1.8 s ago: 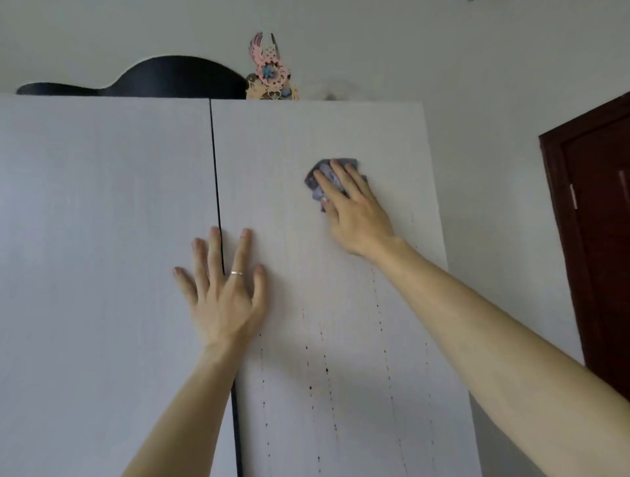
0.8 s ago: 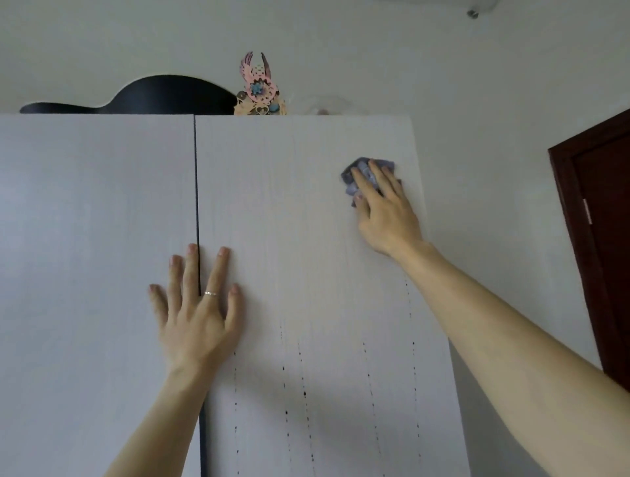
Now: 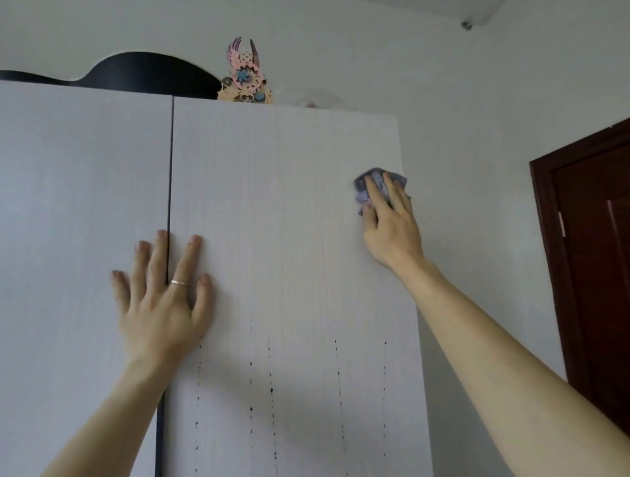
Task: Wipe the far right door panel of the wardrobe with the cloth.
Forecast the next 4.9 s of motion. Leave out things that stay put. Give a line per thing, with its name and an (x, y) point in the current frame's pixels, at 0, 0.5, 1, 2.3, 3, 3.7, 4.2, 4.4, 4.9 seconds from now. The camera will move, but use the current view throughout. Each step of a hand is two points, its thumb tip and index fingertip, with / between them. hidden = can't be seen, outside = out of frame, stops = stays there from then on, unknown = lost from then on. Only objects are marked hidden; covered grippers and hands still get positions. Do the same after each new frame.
purple-grey cloth: (380, 190) (383, 239) (377, 341) (295, 387) (269, 378) (239, 372) (215, 250) (206, 310) (209, 296)
left hand: (199, 278)/(188, 238) (201, 280)/(190, 240) (194, 281)/(185, 240) (159, 379)/(144, 338) (160, 380)/(145, 339) (153, 408)/(146, 361) (150, 413)/(146, 365) stops
right hand: (368, 204)/(370, 179) (372, 255)/(372, 228) (364, 362)/(363, 331) (289, 412)/(278, 379) (263, 407)/(251, 372) (233, 398)/(225, 364) (209, 274)/(206, 242) (199, 335)/(194, 302) (212, 320)/(196, 292)

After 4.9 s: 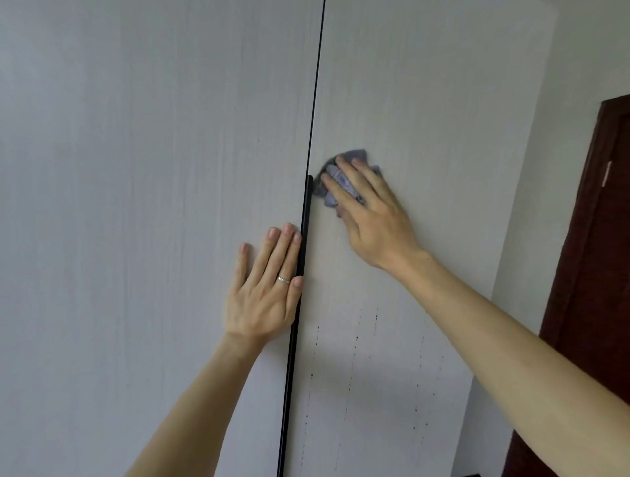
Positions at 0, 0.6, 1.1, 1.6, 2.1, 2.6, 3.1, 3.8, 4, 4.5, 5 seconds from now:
purple-grey cloth: (345, 179) (359, 261) (406, 265) (471, 206) (457, 332) (474, 306) (461, 264) (446, 261) (407, 323) (413, 236) (374, 346)
left hand: (292, 272)/(288, 232) (296, 271)/(287, 232) (305, 283)/(295, 246) (305, 287)/(292, 247) (302, 288)/(288, 249) (304, 287)/(291, 249) (303, 287)/(290, 250) (303, 288)/(290, 252) (302, 288)/(290, 251) (302, 288)/(289, 251) (298, 302)/(293, 264)
right hand: (345, 202)/(333, 174) (358, 281)/(342, 258) (398, 283)/(397, 257) (459, 224)/(462, 195) (444, 347)/(443, 321) (461, 320)/(470, 297) (448, 280)/(452, 254) (435, 278)/(435, 251) (403, 343)/(397, 316) (405, 254)/(402, 226) (380, 366)/(362, 341)

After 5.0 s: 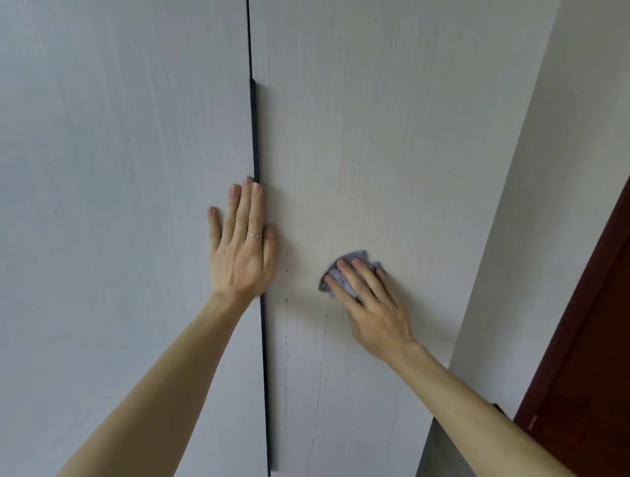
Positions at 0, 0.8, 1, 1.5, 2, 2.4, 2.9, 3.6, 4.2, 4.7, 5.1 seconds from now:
purple-grey cloth: (349, 274) (325, 269) (308, 187) (297, 283) (298, 328) (330, 225) (338, 353) (385, 364) (426, 338) (385, 297) (329, 390)
left hand: (262, 228)/(246, 186) (257, 298)/(249, 261) (256, 296)/(248, 259) (254, 300)/(251, 263) (255, 301)/(250, 265) (256, 304)/(251, 266) (247, 347)/(257, 298) (261, 329)/(254, 300) (258, 328)/(254, 302) (263, 331)/(257, 305) (264, 365)/(256, 338)
right hand: (357, 293)/(334, 268) (325, 288)/(309, 259) (304, 211)/(295, 179) (307, 299)/(277, 279) (307, 345)/(278, 324) (327, 247)/(316, 218) (351, 373)/(320, 348) (389, 387)/(374, 355) (412, 352)/(414, 327) (376, 315)/(376, 289) (341, 411)/(314, 382)

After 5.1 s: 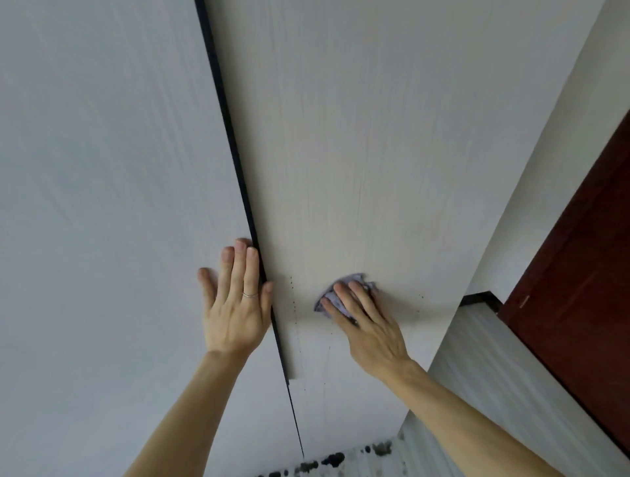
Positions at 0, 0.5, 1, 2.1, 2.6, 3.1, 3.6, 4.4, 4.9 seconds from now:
purple-grey cloth: (345, 298) (323, 220) (311, 235) (336, 329) (407, 281) (420, 324) (444, 342) (396, 362) (338, 325)
left hand: (263, 279)/(245, 246) (261, 281)/(247, 250) (263, 316)/(254, 286) (278, 346)/(263, 325) (279, 351)/(272, 337) (281, 352)/(273, 336) (296, 355)/(288, 338) (279, 347)/(269, 332) (284, 380)/(272, 365)
right hand: (361, 318)/(327, 291) (325, 245)/(308, 213) (310, 259)/(293, 228) (335, 342)/(327, 329) (399, 295)/(401, 270) (409, 334)/(411, 316) (426, 346)/(434, 328) (385, 370)/(388, 356) (331, 338)/(326, 321)

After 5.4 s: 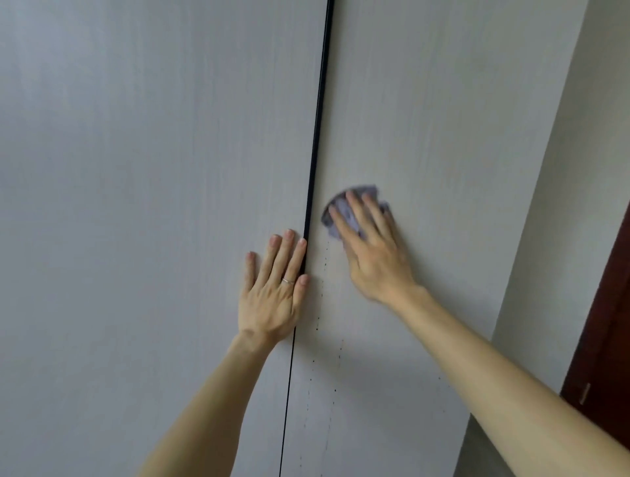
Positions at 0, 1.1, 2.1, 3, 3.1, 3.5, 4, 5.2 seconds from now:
purple-grey cloth: (355, 212) (475, 326) (474, 268) (360, 255) (364, 241) (326, 371) (350, 311) (447, 388)
left hand: (299, 274)/(294, 239) (303, 277)/(296, 240) (302, 281)/(296, 243) (278, 326)/(277, 290) (280, 327)/(277, 292) (276, 330)/(273, 299) (264, 381)/(262, 347) (306, 352)/(302, 320)
right hand: (351, 241)/(338, 206) (458, 341)/(472, 312) (452, 281)/(463, 253) (360, 285)/(344, 250) (361, 267)/(351, 233) (342, 391)/(309, 371) (346, 332)/(337, 305) (431, 403)/(432, 372)

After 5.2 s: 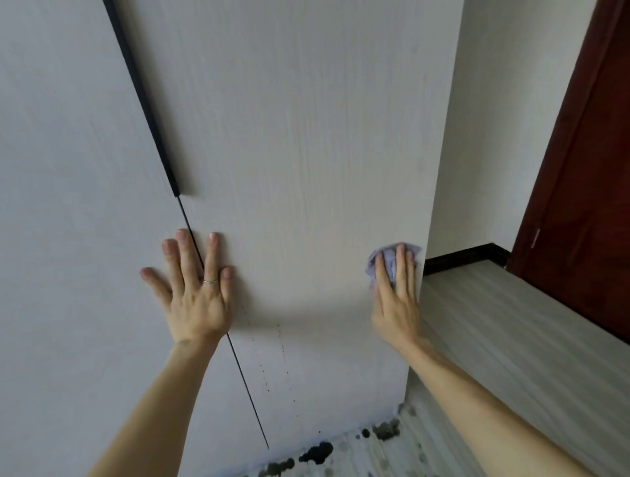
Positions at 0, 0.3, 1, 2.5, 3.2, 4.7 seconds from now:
purple-grey cloth: (394, 265) (398, 221) (302, 256) (264, 295) (282, 309) (266, 331)
left hand: (223, 267)/(205, 232) (221, 264)/(204, 231) (230, 334)/(215, 306) (224, 342)/(212, 320) (235, 380)/(222, 358) (239, 397)/(230, 374)
right hand: (379, 283)/(377, 253) (382, 238)/(386, 211) (295, 277)/(286, 250) (266, 311)/(247, 290) (285, 325)/(264, 307) (273, 344)/(251, 329)

